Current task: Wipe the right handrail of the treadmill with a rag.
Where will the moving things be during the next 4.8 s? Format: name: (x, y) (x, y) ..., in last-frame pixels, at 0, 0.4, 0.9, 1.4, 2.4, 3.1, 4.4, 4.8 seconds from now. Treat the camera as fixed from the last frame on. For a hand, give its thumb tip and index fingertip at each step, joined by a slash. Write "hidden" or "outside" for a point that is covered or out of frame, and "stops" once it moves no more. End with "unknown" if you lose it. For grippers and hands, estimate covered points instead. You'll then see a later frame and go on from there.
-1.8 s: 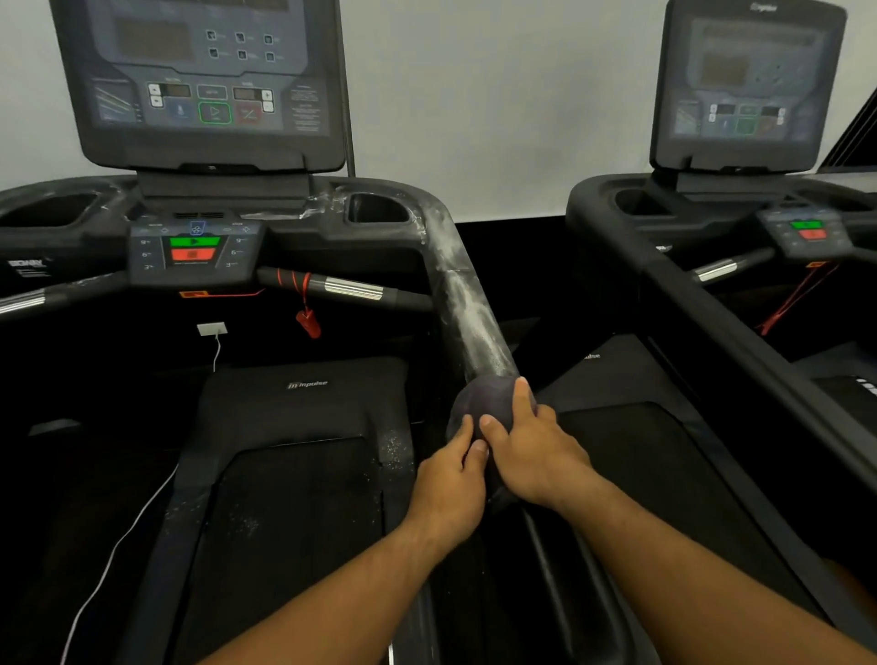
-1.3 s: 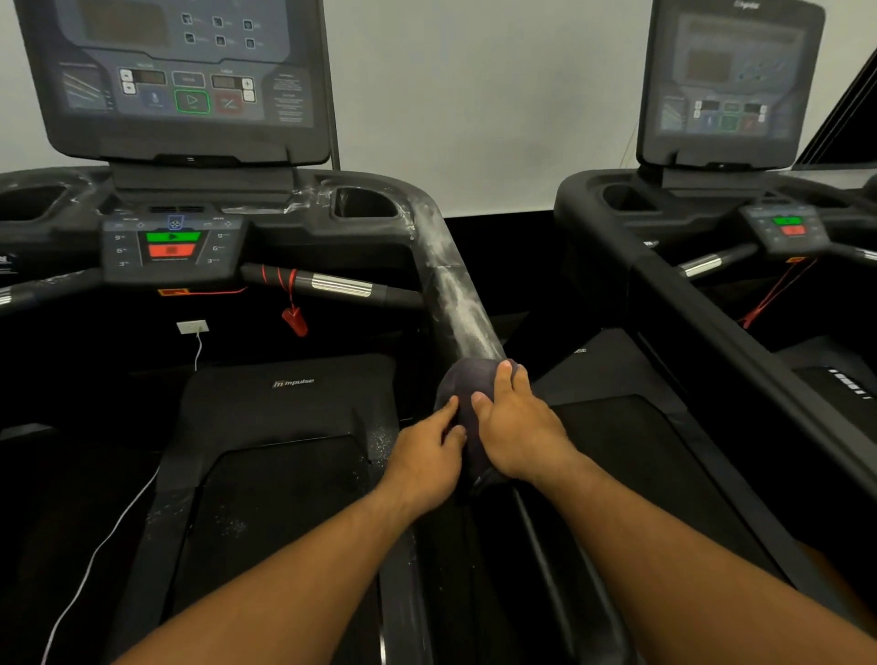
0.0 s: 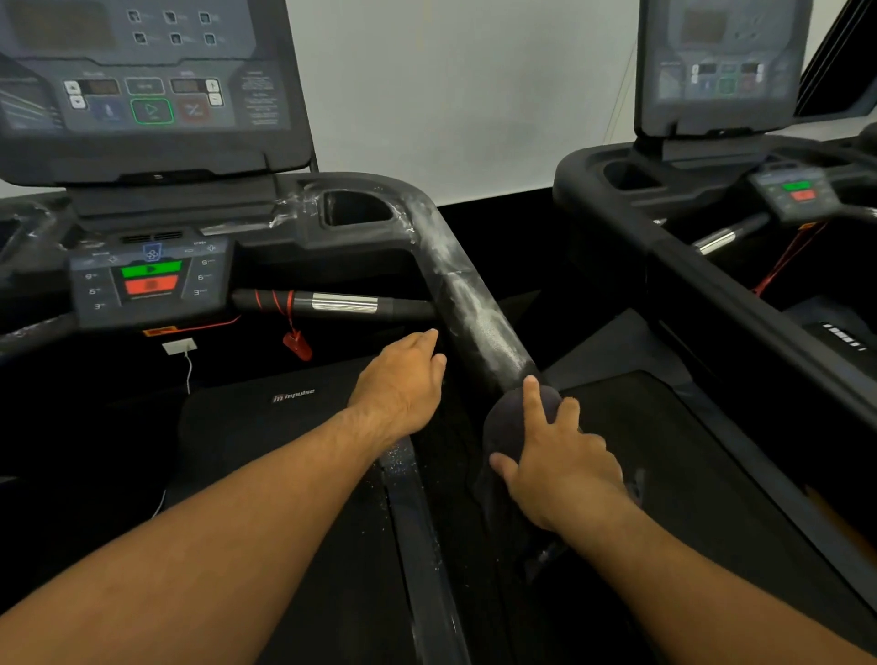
dark grey rag: (510, 432) (485, 425) (508, 426) (473, 378) (448, 329) (449, 328) (450, 296) (457, 276)
left hand: (442, 351)/(433, 322) (433, 337)/(424, 312) (425, 355)/(416, 328) (429, 335)/(419, 313) (409, 310)/(407, 286) (400, 318)/(388, 296) (402, 311)/(387, 303) (401, 310)/(386, 302)
right hand: (492, 451)/(533, 374) (489, 359)/(518, 338) (497, 433)/(546, 371) (487, 334)/(508, 316) (463, 305)/(479, 272) (473, 295)/(495, 280) (434, 312)/(468, 268) (439, 291)/(454, 256)

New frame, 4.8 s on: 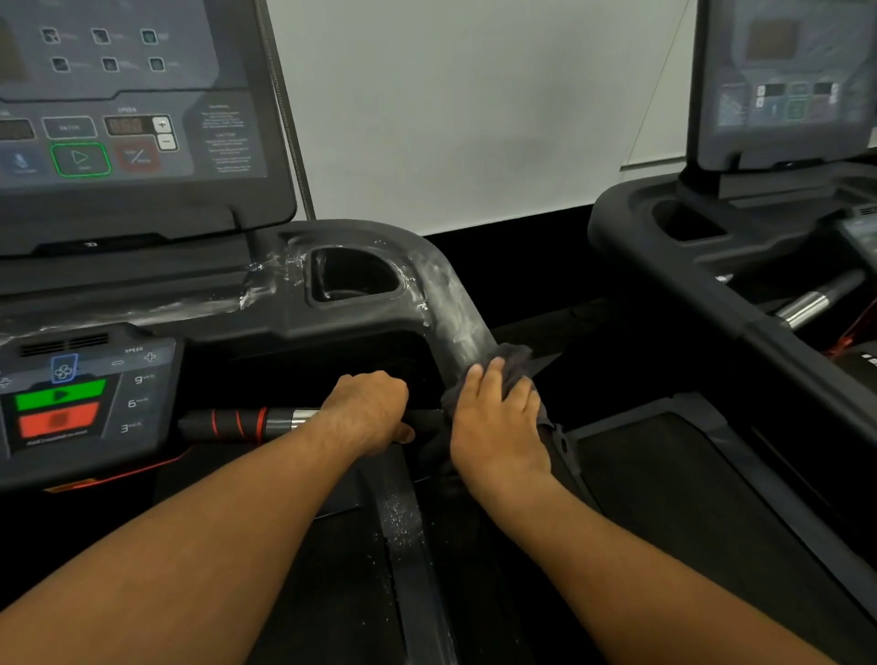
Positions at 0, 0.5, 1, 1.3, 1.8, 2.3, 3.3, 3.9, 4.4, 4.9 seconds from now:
dark grey rag: (491, 391) (459, 406) (465, 426) (445, 385) (455, 428) (445, 359) (457, 389) (444, 340) (423, 324) (428, 336)
left hand: (412, 429)/(392, 413) (414, 427)/(392, 412) (412, 427)/(392, 415) (407, 423)/(391, 410) (413, 430)/(392, 412) (412, 428)/(389, 416) (397, 353)/(380, 329) (377, 333)/(360, 306) stops
right hand: (466, 413)/(485, 360) (466, 355)/(512, 374) (446, 402)/(520, 364) (465, 334)/(492, 359) (445, 402)/(516, 361) (452, 340)/(489, 338) (443, 398)/(495, 351) (434, 328)/(455, 286) (410, 276)/(451, 289) (420, 311)/(454, 268)

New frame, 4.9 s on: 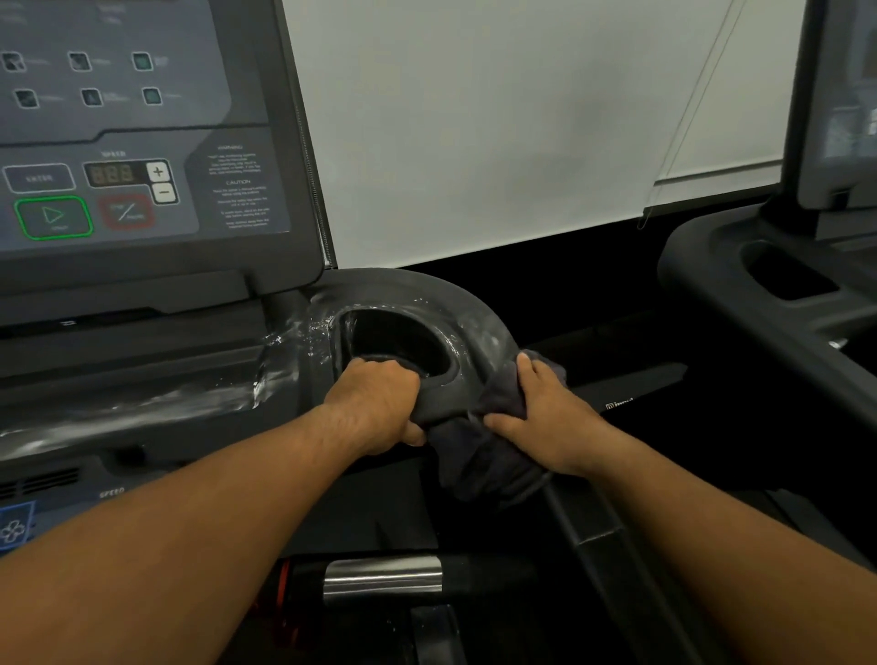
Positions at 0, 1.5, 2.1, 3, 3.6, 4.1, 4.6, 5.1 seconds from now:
dark grey rag: (491, 439) (447, 366) (460, 388) (460, 375) (382, 322) (425, 334) (428, 339) (351, 316)
left hand: (429, 431)/(406, 398) (429, 431)/(403, 393) (431, 430)/(403, 400) (431, 433)/(403, 390) (352, 331)/(335, 336) (363, 336)/(356, 341) (401, 380)/(377, 391) (404, 378)/(375, 383)
right hand: (482, 409)/(519, 346) (424, 306)/(467, 287) (453, 339)/(464, 302) (450, 336)/(447, 297) (329, 297)/(378, 274) (430, 312)/(412, 280) (405, 304)/(424, 273) (304, 303)/(355, 269)

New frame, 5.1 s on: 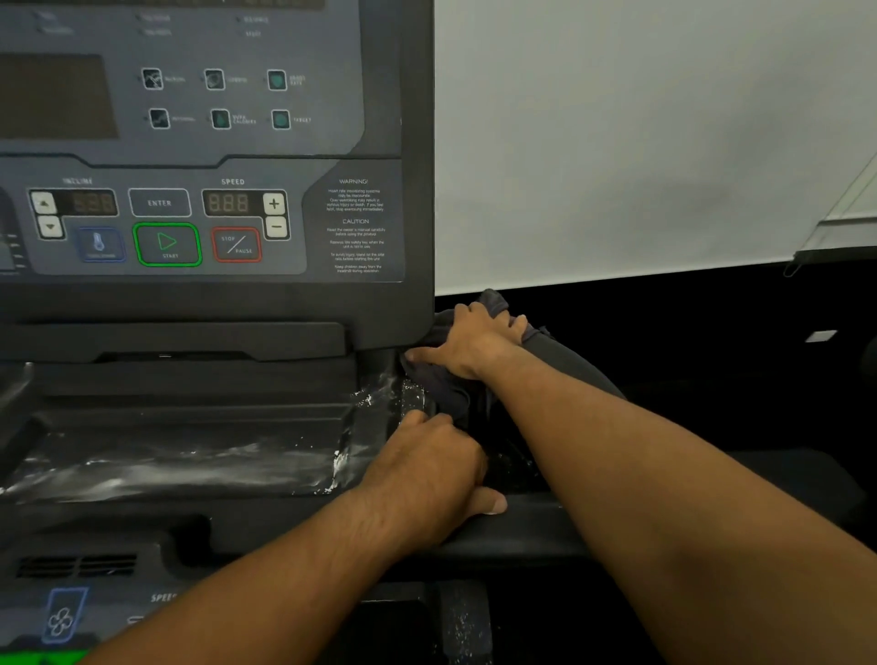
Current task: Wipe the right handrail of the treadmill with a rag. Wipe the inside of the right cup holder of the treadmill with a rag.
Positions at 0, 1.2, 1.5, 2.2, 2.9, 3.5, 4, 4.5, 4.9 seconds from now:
dark grey rag: (449, 373) (439, 502) (429, 414) (611, 458) (452, 404) (452, 415) (455, 455) (462, 452) (469, 460)
left hand: (514, 490)/(474, 480) (375, 446)/(331, 466) (386, 459)/(346, 473) (427, 464)/(412, 457) (419, 489)/(421, 473) (438, 485)/(435, 466) (434, 500)/(432, 479) (435, 489)/(431, 474) (443, 494)/(435, 478)
right hand: (402, 354)/(461, 314) (404, 464)/(387, 410) (399, 386)/(408, 359) (613, 381)/(619, 410) (442, 400)/(435, 401) (467, 418)/(460, 418) (464, 456)/(453, 462) (486, 441)/(490, 434) (498, 481)/(505, 478)

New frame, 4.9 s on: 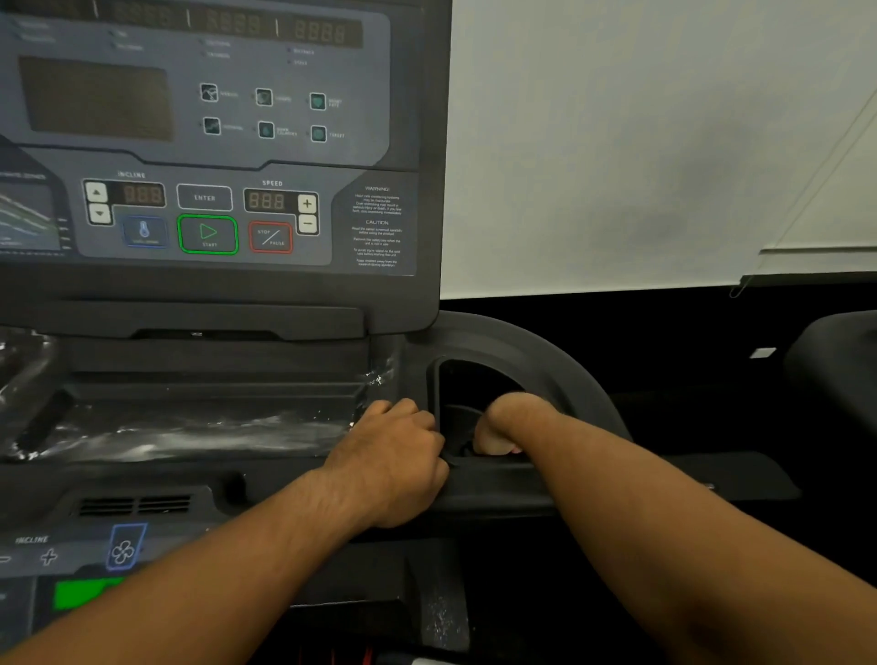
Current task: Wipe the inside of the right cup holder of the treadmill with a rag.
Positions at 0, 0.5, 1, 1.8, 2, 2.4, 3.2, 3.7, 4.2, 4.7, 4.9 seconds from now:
dark grey rag: (463, 439) (462, 419) (452, 415) (460, 426) (472, 431) (500, 441) (566, 466) (415, 488) (567, 471) (440, 482) (541, 492)
left hand: (450, 452)/(439, 445) (431, 437)/(431, 434) (438, 430)/(437, 425) (464, 456)/(440, 434) (466, 453)/(442, 430) (465, 455)/(438, 439) (453, 438)/(451, 429) (418, 399)/(423, 383) (449, 426)/(450, 409) (442, 412)/(440, 405) (453, 425)/(447, 412)
right hand: (489, 455)/(494, 456) (453, 364)/(462, 363) (459, 394)/(453, 396) (480, 427)/(481, 427) (466, 429)/(453, 418) (487, 457)/(504, 462) (599, 456)/(565, 439) (420, 448)/(446, 451) (565, 449)/(542, 429) (446, 459)/(456, 444) (553, 461)/(540, 450)

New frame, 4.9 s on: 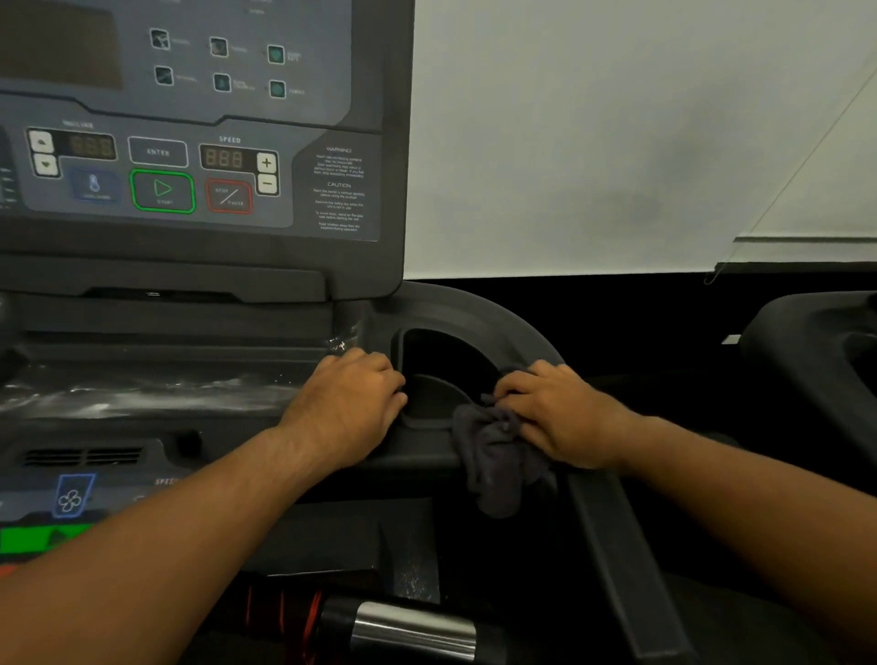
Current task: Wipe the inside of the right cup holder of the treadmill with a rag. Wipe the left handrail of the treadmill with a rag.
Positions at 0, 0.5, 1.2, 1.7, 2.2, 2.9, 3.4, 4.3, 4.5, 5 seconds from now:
dark grey rag: (496, 452) (380, 458) (321, 359) (317, 389) (301, 386) (314, 366) (321, 388) (518, 465) (519, 587) (484, 651)
left hand: (410, 387)/(407, 377) (334, 373)/(333, 367) (236, 345)/(242, 340) (222, 333)/(237, 325) (235, 353)/(247, 346) (246, 361)/(256, 352) (288, 374)/(294, 367) (448, 450)/(449, 449) (443, 542)/(449, 545) outside/(412, 623)
right hand: (507, 422)/(498, 415) (382, 436)/(373, 408) (340, 328)/(349, 309) (334, 355)/(354, 328) (303, 383)/(337, 335) (323, 344)/(352, 317) (322, 387)/(330, 352) (532, 428)/(530, 450) (524, 525)/(526, 539) outside/(482, 597)

